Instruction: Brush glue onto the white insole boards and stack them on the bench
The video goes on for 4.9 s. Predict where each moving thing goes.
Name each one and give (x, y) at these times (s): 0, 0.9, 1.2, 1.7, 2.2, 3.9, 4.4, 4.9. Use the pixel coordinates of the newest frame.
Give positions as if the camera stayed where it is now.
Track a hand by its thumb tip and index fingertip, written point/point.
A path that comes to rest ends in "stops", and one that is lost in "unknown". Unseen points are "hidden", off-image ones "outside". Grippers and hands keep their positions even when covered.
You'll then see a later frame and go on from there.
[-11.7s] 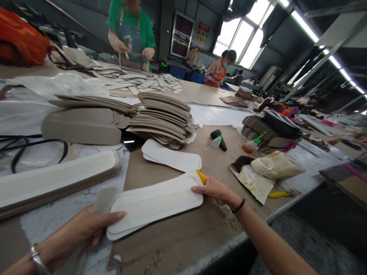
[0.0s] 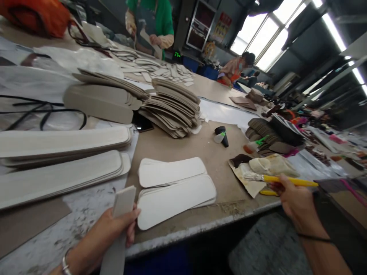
yellow-handled glue brush: (281, 180) (178, 204) (203, 197) (226, 198) (211, 212) (204, 223) (189, 222) (176, 221)
bundle of thin white strips: (119, 229) (110, 248) (115, 238) (121, 223) (122, 221) hidden hidden hidden
left hand: (142, 208)/(132, 227) (145, 213)/(137, 222) (144, 212)/(135, 229) (144, 214)/(137, 219) (144, 214)/(137, 219) unknown
right hand: (269, 174)/(268, 180) (179, 198)/(178, 201) (201, 193)/(200, 194) (222, 197)/(217, 193) (207, 210)/(201, 202) (200, 214)/(198, 220) unknown

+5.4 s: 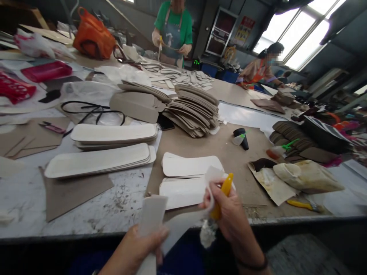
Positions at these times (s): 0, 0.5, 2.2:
yellow-handled glue brush: (219, 206) (180, 185) (220, 186)
bundle of thin white strips: (150, 233) (145, 217) (145, 198)
thin white strip: (189, 216) (200, 209) (185, 195)
left hand: (171, 222)/(163, 243) (165, 194)/(161, 200) (161, 196)/(148, 216)
right hand: (207, 184)/(208, 188) (175, 191)/(179, 196) (218, 189)/(221, 190)

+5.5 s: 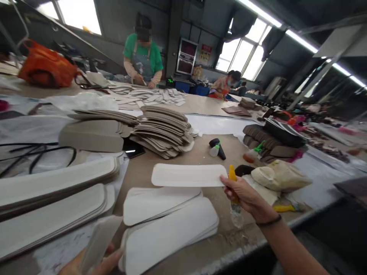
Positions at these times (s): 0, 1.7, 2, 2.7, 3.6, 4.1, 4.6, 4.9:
yellow-handled glue brush: (234, 194) hidden hidden (183, 253) (202, 241) outside outside (198, 249)
white insole board: (189, 176) (161, 181) stops
thin white strip: (189, 176) (161, 181) stops

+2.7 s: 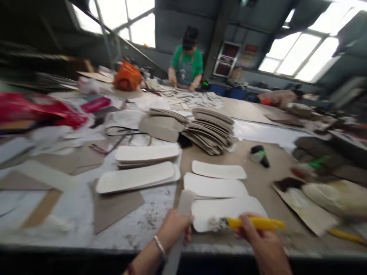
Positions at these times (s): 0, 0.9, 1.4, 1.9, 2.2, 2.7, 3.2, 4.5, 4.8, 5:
yellow-handled glue brush: (245, 224) (262, 222) (255, 237) (236, 235) (260, 224) (277, 224) (243, 250) (222, 225) (223, 223) (237, 228)
bundle of thin white strips: (180, 228) (187, 223) (186, 221) (186, 220) (185, 223) (185, 220) (183, 224) hidden (196, 238) (192, 236)
left hand: (199, 212)/(198, 225) (205, 219)/(197, 230) unknown
right hand: (231, 208)/(230, 211) (257, 216)/(256, 218) (253, 231)/(248, 224) (228, 235)/(224, 229) (251, 219)/(247, 220) (276, 218)/(271, 217) (240, 244)/(235, 237) (207, 221)/(209, 229) (209, 216)/(210, 230) (228, 205)/(224, 210)

